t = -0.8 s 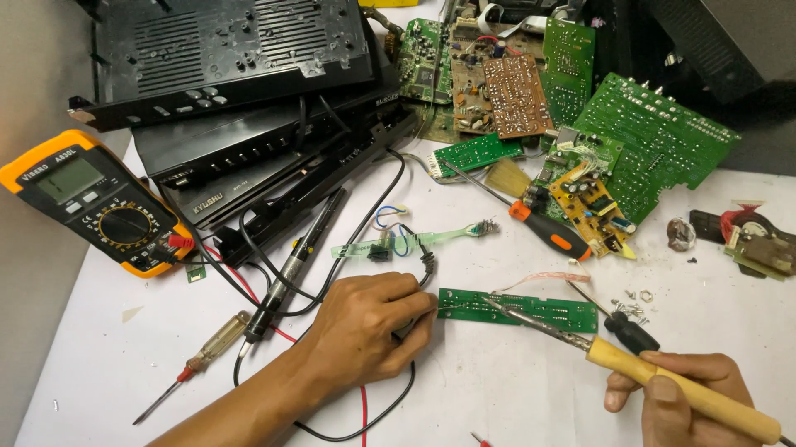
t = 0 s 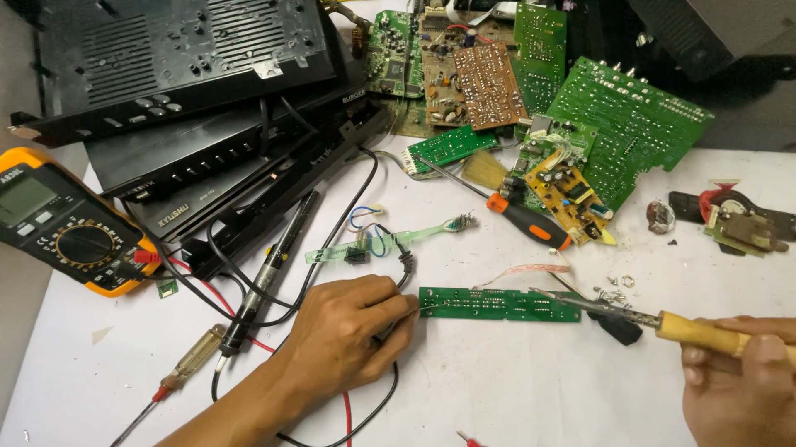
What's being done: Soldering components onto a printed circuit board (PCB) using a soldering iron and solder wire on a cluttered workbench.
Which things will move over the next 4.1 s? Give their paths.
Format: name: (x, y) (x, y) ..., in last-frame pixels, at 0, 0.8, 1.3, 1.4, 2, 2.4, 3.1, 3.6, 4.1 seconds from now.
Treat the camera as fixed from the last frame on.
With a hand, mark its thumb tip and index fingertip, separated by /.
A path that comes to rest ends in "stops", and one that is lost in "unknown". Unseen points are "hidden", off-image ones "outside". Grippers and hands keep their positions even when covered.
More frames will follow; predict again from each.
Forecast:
soldering iron with wooden handle: (682, 329) (666, 329) (645, 330) (642, 330) (639, 329) (638, 328) (662, 320) (716, 328) (621, 329)
thin solder wire: (425, 308) (443, 327) (443, 328) (444, 328) (443, 326) (444, 327) (444, 324) (444, 321) hidden
left hand: (412, 311)/(413, 311) (417, 330)/(417, 329) (418, 330)/(420, 330) (418, 331)/(420, 330) (418, 329)/(419, 328) stops
right hand: (745, 349)/(722, 335) (738, 334)/(719, 334) (710, 327)/(691, 332) (706, 327)/(687, 331) (702, 324)/(682, 328) (699, 324)/(684, 328) (730, 322)/(703, 322) (676, 403)/(657, 339) (602, 378)/(591, 358)

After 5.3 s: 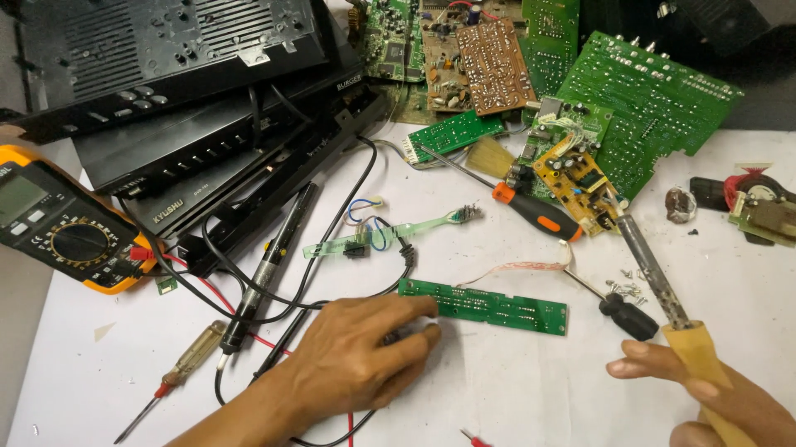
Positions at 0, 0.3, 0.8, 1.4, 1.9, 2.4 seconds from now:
soldering iron with wooden handle: (695, 349) (727, 332) (680, 321) (655, 320) (636, 324) (628, 323)
thin solder wire: hidden (471, 353) (463, 335) (460, 315) (463, 305) (461, 306)
left hand: (433, 341)/(427, 340) (440, 361)/(438, 355) (435, 348)/(436, 336) (439, 320)/(436, 317) (443, 311)/(444, 308) (440, 313)/(445, 310)
right hand: (693, 441)/(687, 378) (792, 401)/(735, 374) (745, 325)/(718, 319) (731, 346)/(690, 328) (722, 323)/(671, 324) (705, 320)/(664, 321)

